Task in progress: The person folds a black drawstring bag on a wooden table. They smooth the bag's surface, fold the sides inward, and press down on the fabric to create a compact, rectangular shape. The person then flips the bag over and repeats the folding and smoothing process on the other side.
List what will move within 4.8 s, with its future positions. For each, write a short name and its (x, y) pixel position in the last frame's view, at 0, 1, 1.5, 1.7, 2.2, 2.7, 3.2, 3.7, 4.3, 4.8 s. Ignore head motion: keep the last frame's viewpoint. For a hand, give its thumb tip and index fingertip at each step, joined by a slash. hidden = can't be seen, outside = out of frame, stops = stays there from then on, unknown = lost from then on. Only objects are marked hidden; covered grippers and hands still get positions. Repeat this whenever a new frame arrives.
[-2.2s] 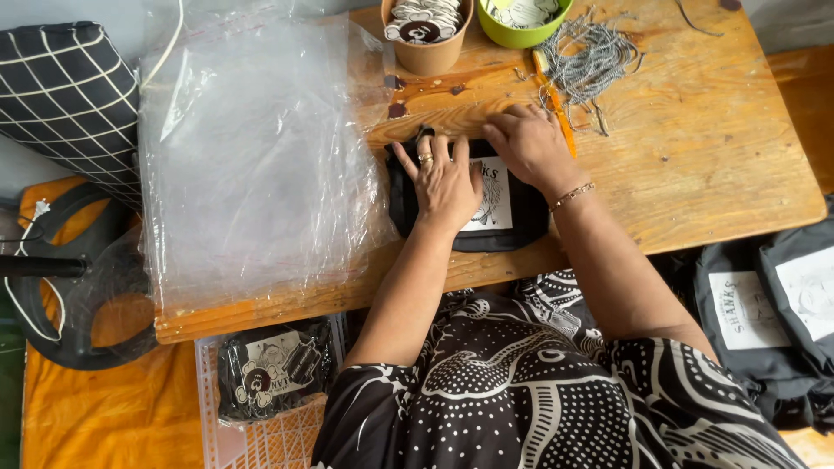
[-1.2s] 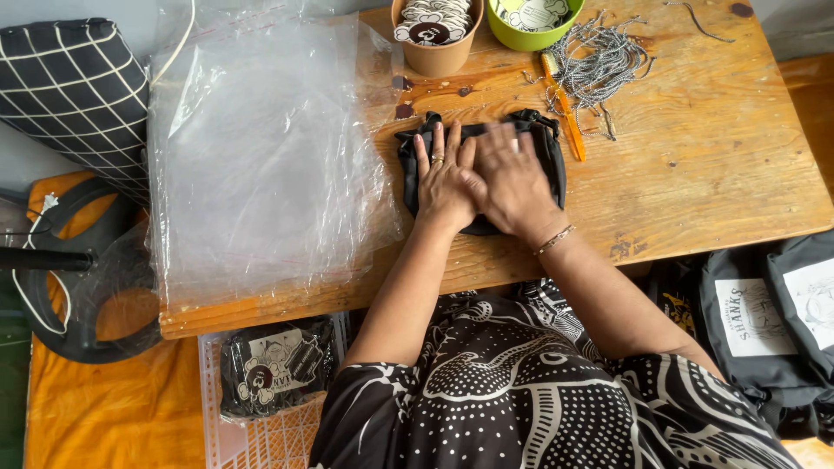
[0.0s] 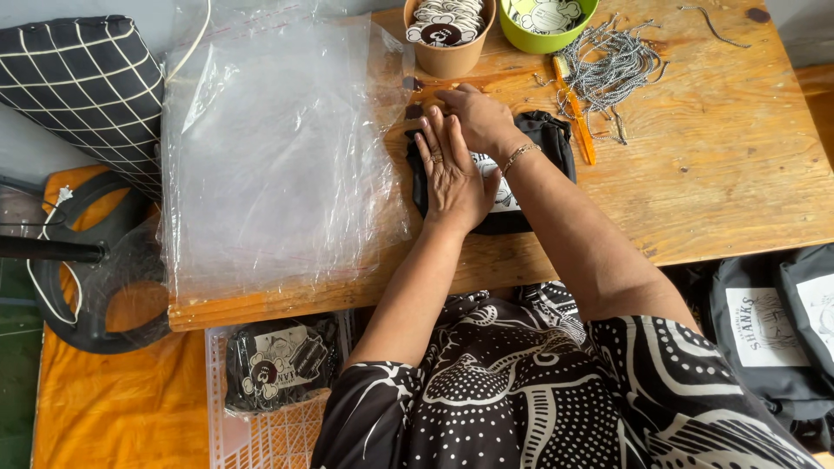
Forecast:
left hand: (495, 170)/(452, 118) (498, 167)/(449, 118) (492, 162)/(458, 126) (486, 165)/(458, 126) (451, 144)/(419, 126) (454, 136)/(422, 106) (429, 116)/(429, 106) (437, 118)/(440, 110) (439, 122)/(436, 110) (443, 122)/(439, 105)
right hand: (437, 116)/(434, 102) (458, 122)/(466, 126) (485, 155)/(488, 132) (473, 168)/(486, 142) (497, 158)/(494, 119) (491, 161)/(491, 101) (477, 146)/(470, 127) (477, 147)/(475, 123) (467, 138)/(467, 123) (462, 130)/(460, 128)

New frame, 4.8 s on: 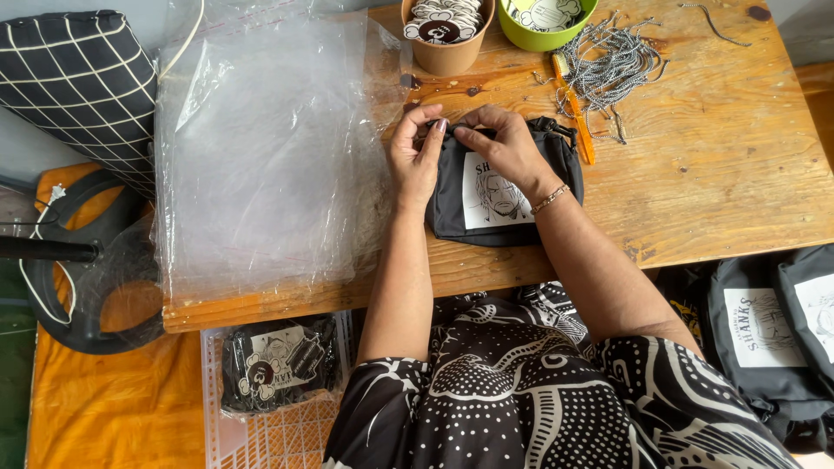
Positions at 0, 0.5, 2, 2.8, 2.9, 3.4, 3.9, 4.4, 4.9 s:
left hand: (441, 121)/(437, 103) (468, 143)/(451, 115) (473, 145)/(453, 116) (451, 122)/(438, 114) (425, 110)/(430, 114) (428, 113)/(441, 114) (440, 110)/(461, 124) (433, 115)/(465, 127) (428, 117)/(473, 132)
right hand: (460, 129)/(459, 127) (459, 101)/(468, 111) (449, 117)/(446, 107) (483, 143)/(478, 137) (481, 134)/(475, 129) (470, 123)/(465, 122) (457, 136)/(451, 130) (445, 136)/(472, 114) (436, 144)/(469, 133)

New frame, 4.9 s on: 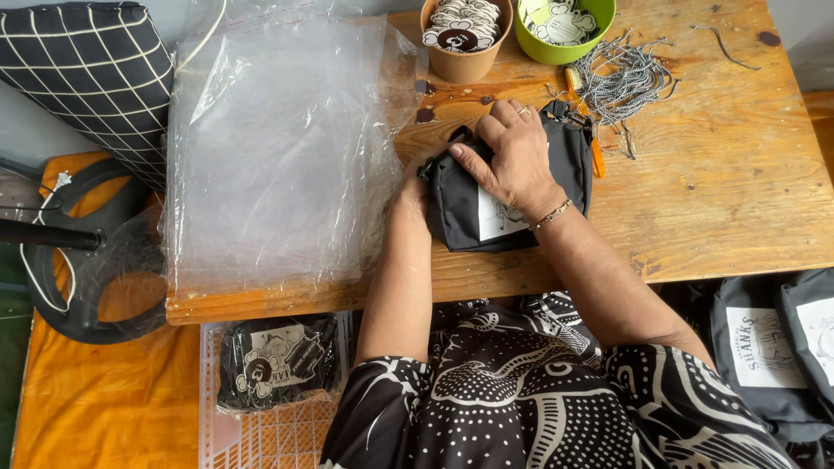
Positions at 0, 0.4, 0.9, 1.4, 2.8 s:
left hand: (441, 123)/(484, 140) (443, 122)/(494, 143) (414, 95)/(451, 107) (466, 145)/(467, 123) (501, 174)/(507, 128)
right hand: (449, 150)/(482, 141) (451, 148)/(475, 141) (456, 131)/(479, 135) (459, 120)/(475, 125) (534, 120)/(527, 118)

